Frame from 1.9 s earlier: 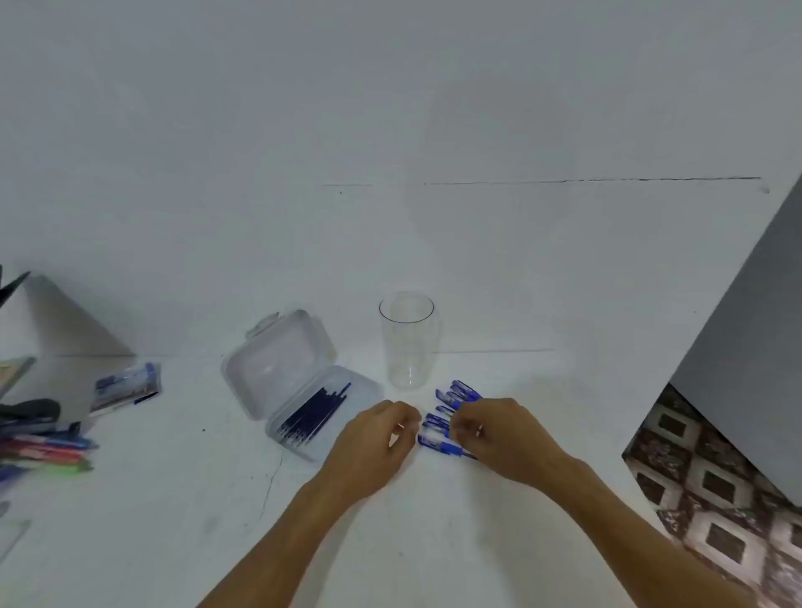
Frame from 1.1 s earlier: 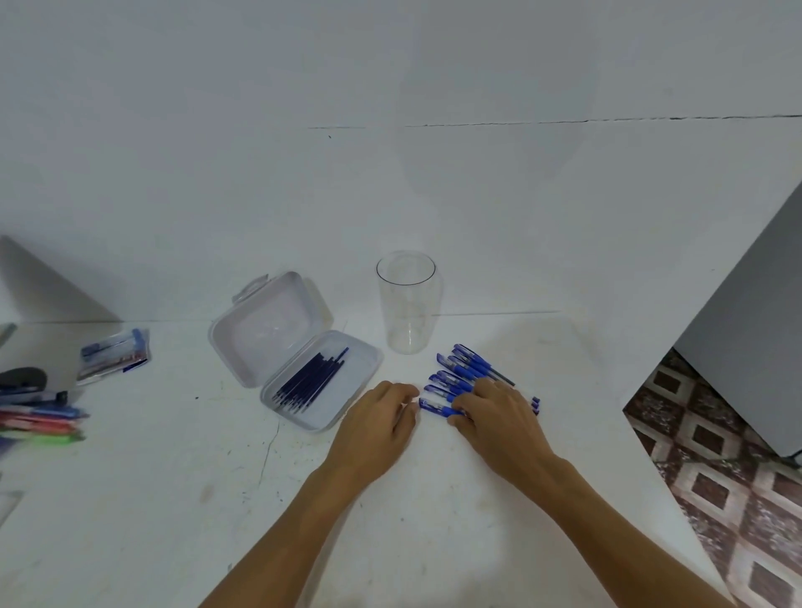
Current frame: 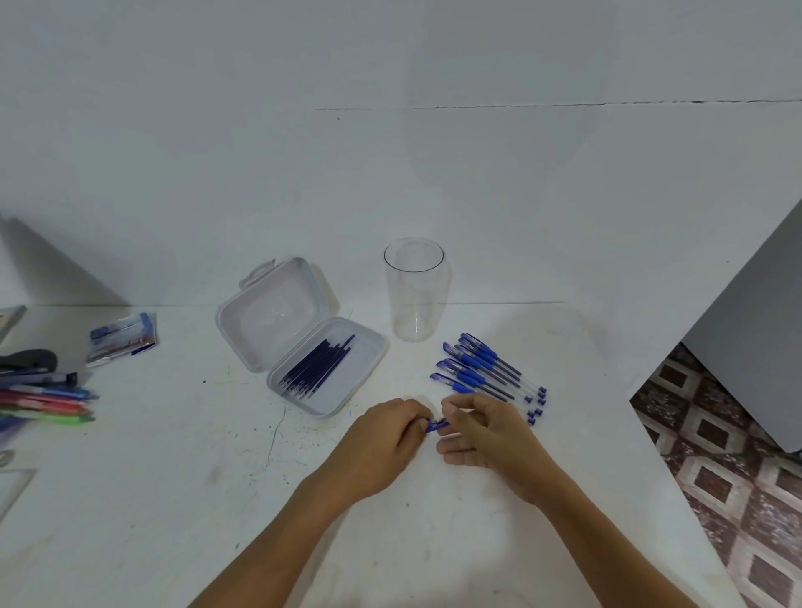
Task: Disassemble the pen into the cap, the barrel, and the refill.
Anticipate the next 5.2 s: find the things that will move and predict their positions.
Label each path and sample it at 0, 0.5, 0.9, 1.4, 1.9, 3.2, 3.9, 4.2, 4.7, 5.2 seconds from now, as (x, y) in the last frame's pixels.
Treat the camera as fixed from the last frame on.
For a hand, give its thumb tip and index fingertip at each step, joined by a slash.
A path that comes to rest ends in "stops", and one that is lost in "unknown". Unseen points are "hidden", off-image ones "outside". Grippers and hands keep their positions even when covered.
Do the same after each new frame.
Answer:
clear pen barrel with blue grip: (430, 427) (418, 427) (407, 421) (399, 423) (408, 431) (418, 434) (419, 434) (421, 436) (420, 435) (414, 437)
small metal pen tip cone: hidden hidden (422, 416) (416, 417) (425, 428) (432, 431) (430, 434) (435, 434) (435, 434) (444, 436)
left hand: (423, 416)/(432, 421) (435, 428)/(420, 434) (430, 422)/(411, 429) (408, 424)/(411, 403) (414, 433)/(416, 418) (416, 437)/(416, 428) (416, 437)/(418, 427) (418, 440)/(421, 430) (416, 441)/(419, 431) (413, 435)/(413, 430)
right hand: (444, 408)/(439, 408) (437, 426)/(430, 418) (446, 418)/(441, 412) (449, 426)/(449, 412) (451, 429)/(450, 408) (436, 425)/(431, 425) (433, 430)/(429, 419) (436, 438)/(430, 430) (435, 436)/(430, 425) (455, 432)/(447, 428)

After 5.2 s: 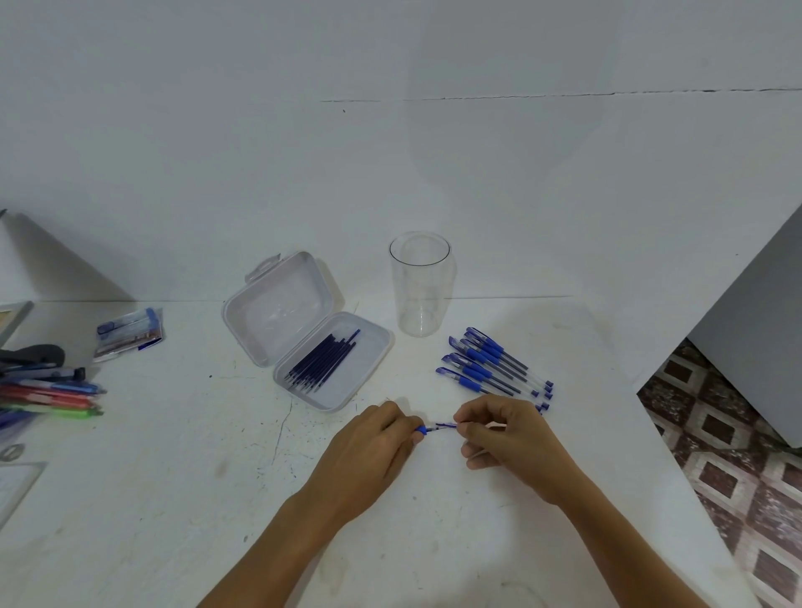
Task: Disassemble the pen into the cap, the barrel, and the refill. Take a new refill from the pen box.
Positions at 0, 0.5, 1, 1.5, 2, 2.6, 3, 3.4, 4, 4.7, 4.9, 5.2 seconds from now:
clear pen barrel with blue grip: (421, 430) (419, 429) (420, 429) (423, 435) (425, 437) (406, 443) (389, 433) (408, 439) (417, 445) (406, 440) (383, 443) (357, 443)
small metal pen tip cone: (451, 430) (459, 432) (467, 434) hidden hidden (463, 438) stops
dark blue pen refill: hidden hidden hidden (437, 435) (441, 438) (499, 438) (485, 478) (517, 498) (532, 514) (513, 507) stops
left hand: (420, 429)/(420, 424) (418, 430)/(419, 423) (419, 430)/(420, 422) (431, 437)/(428, 427) (433, 439)/(430, 431) (407, 445)/(409, 436) (391, 436)/(393, 424) (409, 443)/(411, 430) (417, 449)/(420, 437) (403, 445)/(406, 429) (384, 447)/(384, 432) (360, 444)/(361, 432)
right hand: (462, 426)/(454, 421) (454, 434)/(453, 424) (456, 439)/(455, 423) (439, 444)/(438, 427) (447, 454)/(446, 437) (521, 453)/(515, 440) (506, 484)/(497, 474) (538, 523)/(534, 517) (529, 522)/(531, 518) (503, 473)/(503, 469) (433, 410)/(432, 410) (367, 362)/(360, 360)

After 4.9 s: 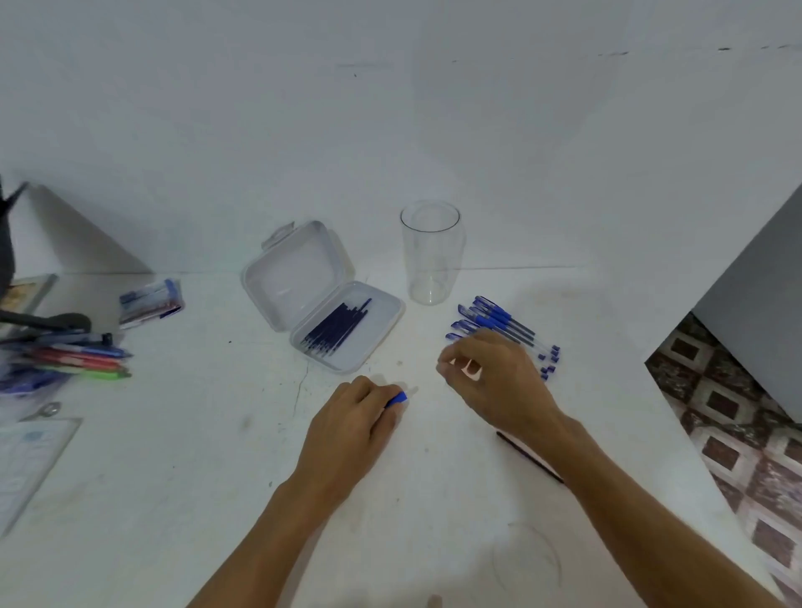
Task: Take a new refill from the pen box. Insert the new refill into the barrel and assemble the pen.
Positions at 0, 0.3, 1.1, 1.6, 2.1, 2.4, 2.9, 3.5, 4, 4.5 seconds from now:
clear pen barrel with blue grip: (396, 399) (371, 399) (352, 389) (356, 388) (359, 386) (369, 388) (398, 387) (401, 380) (412, 382) (415, 380)
dark blue pen refill: hidden hidden (339, 344) (343, 341) (345, 324) (395, 319) (453, 383) (454, 372) (442, 377) (444, 374)
left hand: (397, 402)/(396, 390) (374, 400)/(375, 390) (354, 389)/(354, 383) (357, 388)/(358, 380) (362, 387)/(361, 379) (373, 393)/(370, 378) (396, 391)/(401, 378) (397, 382)/(403, 374) (407, 383)/(414, 375) (411, 383)/(416, 372)
right hand: (443, 368)/(442, 368) (379, 326)/(372, 325) (350, 322)/(348, 328) (352, 328)/(341, 328) (363, 313)/(354, 315) (393, 322)/(388, 320) (466, 384)/(447, 374) (477, 374)/(453, 362) (457, 381)/(440, 366) (471, 362)/(453, 353)

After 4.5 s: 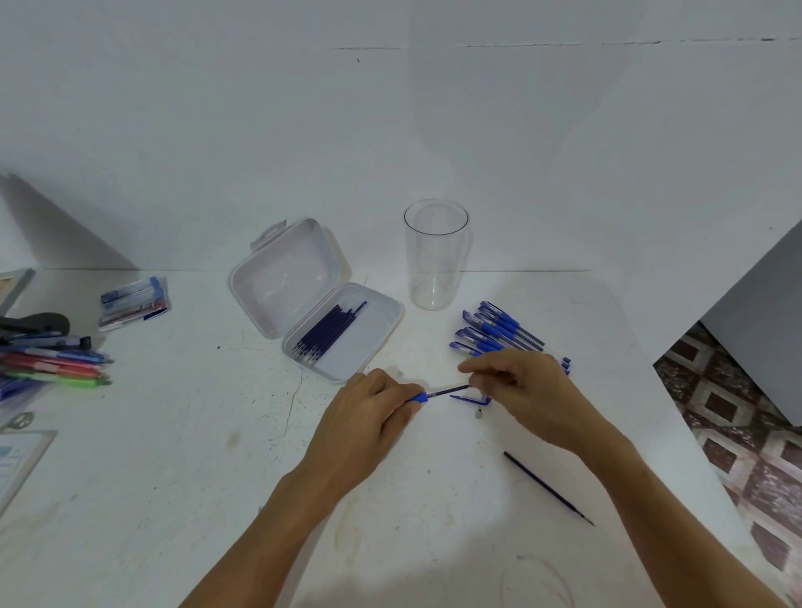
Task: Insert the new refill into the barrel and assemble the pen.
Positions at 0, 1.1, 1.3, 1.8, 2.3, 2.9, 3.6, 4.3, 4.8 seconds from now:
clear pen barrel with blue grip: (419, 397) (429, 400) (426, 400) (433, 401) (436, 400) (439, 399) (436, 396) (432, 391) (423, 386)
clear pen cap with blue clip: (470, 399) (470, 399) (470, 399) (470, 399) (470, 399) (470, 399) (470, 399) (470, 399) (465, 373)
small metal pen tip cone: (479, 414) (481, 411) (474, 407) (454, 396) (451, 398) (455, 396) (448, 396) (447, 387) (440, 380)
left hand: (415, 401)/(419, 387) (428, 404)/(430, 391) (424, 403)/(430, 389) (429, 403)/(434, 388) (431, 401)/(437, 388) (434, 401)/(438, 387) (431, 397)/(437, 385) (428, 391)/(429, 381) (420, 388)/(423, 375)
right hand: (479, 378)/(460, 368) (470, 410)/(468, 397) (473, 407)/(468, 401) (464, 400)/(455, 388) (459, 385)/(456, 395) (459, 374)/(458, 403) (453, 392)/(448, 394) (457, 378)/(452, 376) (471, 377)/(467, 373)

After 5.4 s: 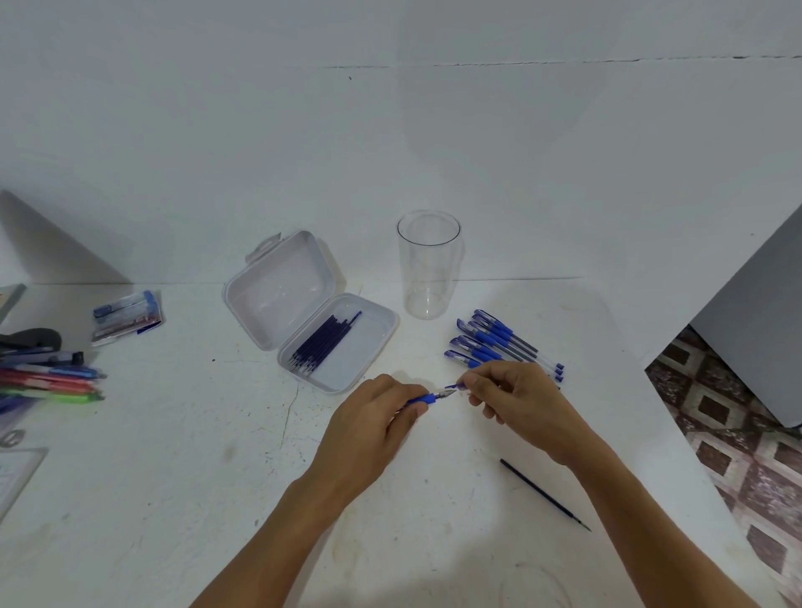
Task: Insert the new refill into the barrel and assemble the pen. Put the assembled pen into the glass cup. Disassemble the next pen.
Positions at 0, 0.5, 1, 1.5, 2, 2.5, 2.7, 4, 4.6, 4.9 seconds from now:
clear pen barrel with blue grip: (421, 400) (419, 401) (432, 398) (453, 306) (431, 244) (425, 272) stops
clear pen cap with blue clip: (459, 386) (448, 391) (451, 390) (498, 271) (447, 206) (417, 238) stops
clear pen barrel with blue grip: (476, 365) (476, 365) (476, 365) (476, 365) (476, 365) (476, 365) (476, 365) (471, 377) (426, 434) (450, 402)
clear pen cap with blue clip: (455, 355) (455, 355) (455, 355) (455, 355) (455, 355) (455, 355) (455, 355) (452, 357) (428, 365) (416, 369)
left hand: (425, 400)/(428, 390) (434, 403)/(417, 404) (439, 399)/(407, 416) (417, 360)/(409, 334) (408, 321)/(410, 313) (415, 320)/(417, 311) (411, 335)/(416, 328) (430, 390)/(438, 387) (408, 386)/(420, 384) (407, 381)/(417, 383)
right hand: (470, 375)/(458, 383) (460, 381)/(449, 385) (462, 380)/(452, 382) (478, 281)/(482, 271) (442, 213)/(442, 208) (459, 238)/(454, 232) (477, 292)/(468, 286) (475, 370)/(477, 360) (428, 422)/(435, 403) (448, 392)/(450, 378)

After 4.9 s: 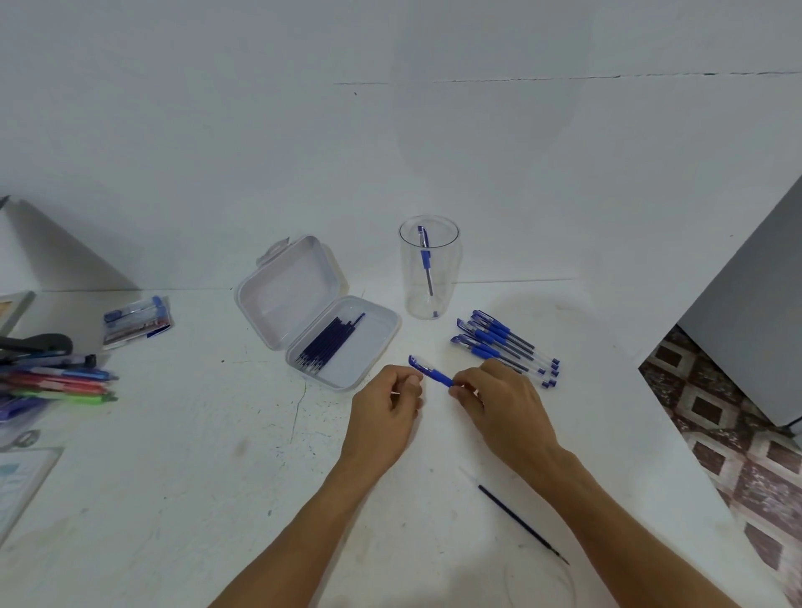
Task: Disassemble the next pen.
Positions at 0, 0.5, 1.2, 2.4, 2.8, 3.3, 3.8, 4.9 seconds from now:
clear pen barrel with blue grip: (456, 385) (413, 360) (430, 387) (408, 398) (399, 394) (401, 388) (428, 392) (427, 402)
clear pen cap with blue clip: (420, 365) (422, 334) hidden (472, 383) (435, 383) (432, 388) stops
left hand: (412, 375)/(421, 377) (429, 353)/(435, 366) (442, 386)/(423, 406) (418, 395)/(414, 403) (406, 392)/(406, 388) (401, 396)/(406, 372) (422, 392)/(429, 388) (423, 400)/(426, 394)
right hand: (451, 386)/(452, 374) (439, 382)/(428, 376) (448, 378)/(436, 384) (474, 393)/(471, 381) (432, 386)/(432, 372) (441, 381)/(434, 366) (437, 395)/(429, 384) (439, 394)/(435, 384)

